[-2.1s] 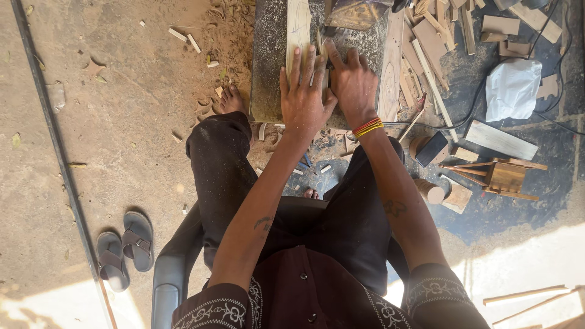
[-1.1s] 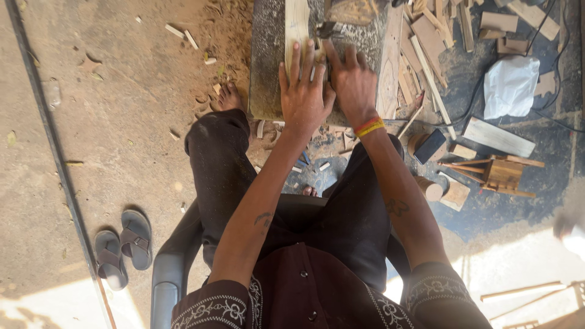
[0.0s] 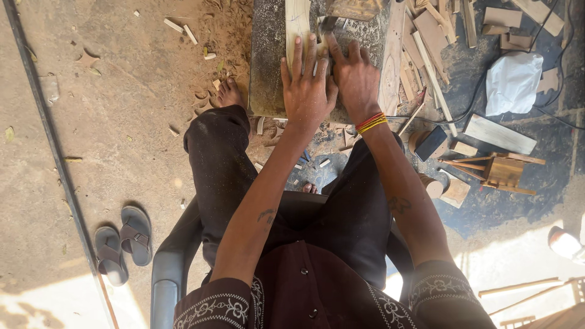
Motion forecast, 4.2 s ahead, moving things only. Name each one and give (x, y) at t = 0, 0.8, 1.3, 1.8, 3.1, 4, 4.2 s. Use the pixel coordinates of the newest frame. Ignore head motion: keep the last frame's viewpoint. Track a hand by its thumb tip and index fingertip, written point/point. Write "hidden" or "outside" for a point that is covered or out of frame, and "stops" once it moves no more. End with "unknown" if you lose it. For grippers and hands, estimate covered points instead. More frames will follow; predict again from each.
pale notched wooden plank: (302, 39) (303, 37) (303, 38) (302, 41) (308, 55) stops
left hand: (326, 82)/(323, 54) (329, 79)/(324, 55) (331, 76)/(326, 51) (330, 77)/(323, 52) (313, 73)/(307, 43) stops
right hand: (338, 68)/(330, 33) (345, 60)/(331, 32) (343, 62)/(333, 32) (344, 61)/(331, 34) (316, 115)/(319, 79) (316, 109)/(320, 75) (318, 108)/(321, 74)

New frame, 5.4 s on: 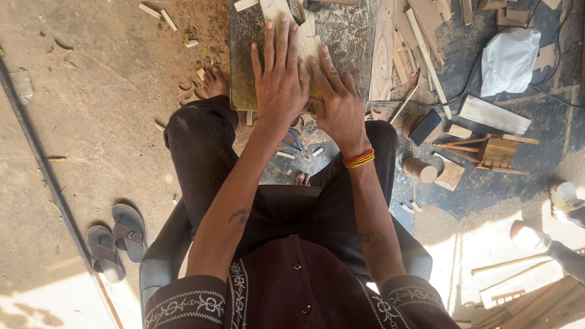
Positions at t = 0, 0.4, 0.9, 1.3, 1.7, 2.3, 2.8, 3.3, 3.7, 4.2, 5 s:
pale notched wooden plank: (293, 38) (294, 38) (296, 38) (296, 37) (296, 35) (296, 35) (295, 35) (296, 34) (296, 33) (289, 55) (283, 70)
left hand: (299, 62)/(291, 27) (299, 61)/(292, 27) (298, 59)/(292, 24) (298, 57)/(292, 24) (298, 56)/(292, 22) (299, 54)/(291, 20) (298, 53)/(291, 19) (299, 52)/(291, 19) (297, 51)/(289, 17) (288, 67)/(282, 32) (288, 89)/(281, 55)
right hand: (313, 97)/(311, 61) (315, 95)/(313, 60) (316, 95)/(313, 59) (315, 92)/(313, 58) (316, 91)/(313, 56) (319, 91)/(312, 55) (320, 91)/(312, 54) (322, 90)/(313, 53) (318, 88)/(312, 50) (327, 75)/(322, 60) (323, 12)/outside

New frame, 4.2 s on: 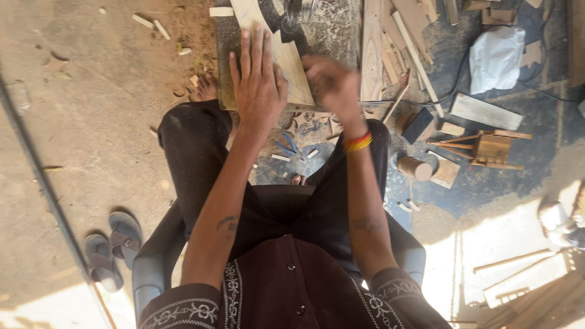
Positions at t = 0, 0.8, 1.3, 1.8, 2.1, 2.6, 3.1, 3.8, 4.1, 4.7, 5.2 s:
pale notched wooden plank: (272, 51) (266, 65) (266, 68) (265, 67) (265, 67) (265, 59) (266, 68) (229, 67) (232, 72) (232, 72) (231, 67)
left hand: (274, 66)/(266, 32) (274, 86)/(265, 53) (240, 37)/(235, 14) (221, 34)/(205, 10) (228, 41)/(218, 10) (241, 35)/(215, 8) (263, 67)/(240, 42) (265, 58)/(262, 21) (272, 55)/(264, 24) (274, 57)/(276, 19) (273, 50)/(278, 14)
right hand: (312, 71)/(306, 57) (306, 11)/outside (402, 135)/(400, 131) (398, 154)/(394, 151) (386, 112)/(378, 113) (267, 118)/(275, 93) (286, 101)/(283, 98) (298, 58)/(302, 53) (293, 56)/(292, 36) (292, 62)/(281, 36) (292, 64)/(282, 31)

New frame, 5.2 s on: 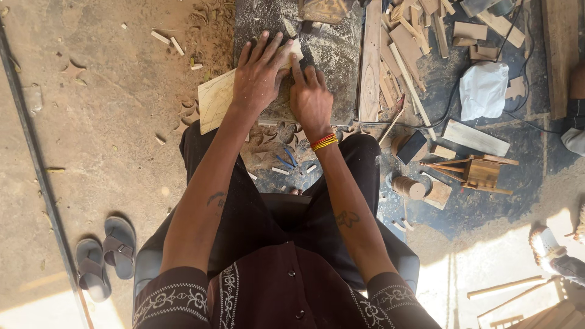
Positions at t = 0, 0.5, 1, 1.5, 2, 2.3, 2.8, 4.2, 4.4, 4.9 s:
left hand: (285, 70)/(292, 39) (286, 69)/(293, 38) (286, 68)/(294, 37) (287, 65)/(294, 34) (288, 65)/(294, 34) (288, 64)/(294, 33) (288, 62)/(294, 30) (284, 60)/(293, 25) stops
right hand: (301, 83)/(295, 54) (301, 84)/(295, 54) (300, 83)/(295, 52) (300, 82)/(295, 52) (302, 83)/(297, 52) (300, 83)/(296, 52) (300, 80)/(296, 49) (297, 75)/(297, 40) (296, 74)/(297, 40) (288, 67)/(297, 37)

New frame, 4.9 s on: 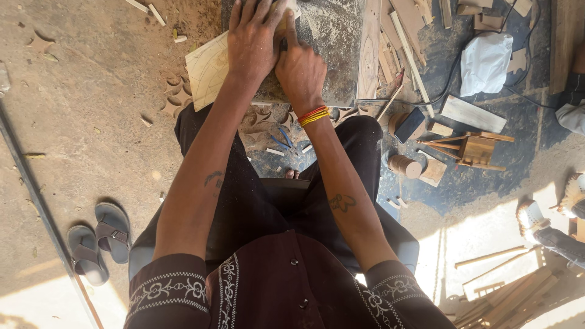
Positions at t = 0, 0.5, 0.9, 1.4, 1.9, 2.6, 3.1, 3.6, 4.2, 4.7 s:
pale notched wooden plank: (238, 49) (239, 50) (239, 50) (288, 73) (309, 79) (325, 73) (323, 72) (326, 71) (324, 70) (329, 68)
left hand: (276, 30)/outside (277, 28)/outside (275, 26)/outside (270, 81)/(270, 71) (277, 54)/(276, 24) (289, 45)/(289, 20) stops
right hand: (283, 40)/(292, 5) (286, 40)/(293, 2) (289, 44)/(291, 6) (285, 64)/(292, 39) (291, 76)/(303, 52) (299, 65)/(308, 38) (300, 64)/(309, 36) (301, 62)/(309, 35) (299, 60)/(309, 35) (301, 57)/(309, 30)

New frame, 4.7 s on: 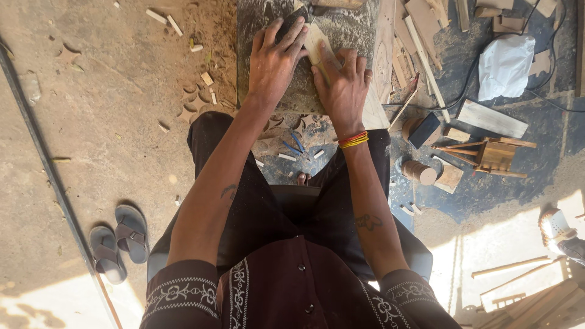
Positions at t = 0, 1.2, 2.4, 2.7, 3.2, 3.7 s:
left hand: (305, 53)/(304, 29) (306, 48)/(305, 22) (301, 45)/(306, 18) (301, 43)/(305, 18) (300, 42)/(299, 24) (298, 40)/(303, 17)
right hand: (314, 69)/(323, 43) (313, 64)/(324, 39) (310, 59)/(324, 40) (310, 59)/(324, 41) (308, 58)/(322, 42) (310, 77)/(323, 53)

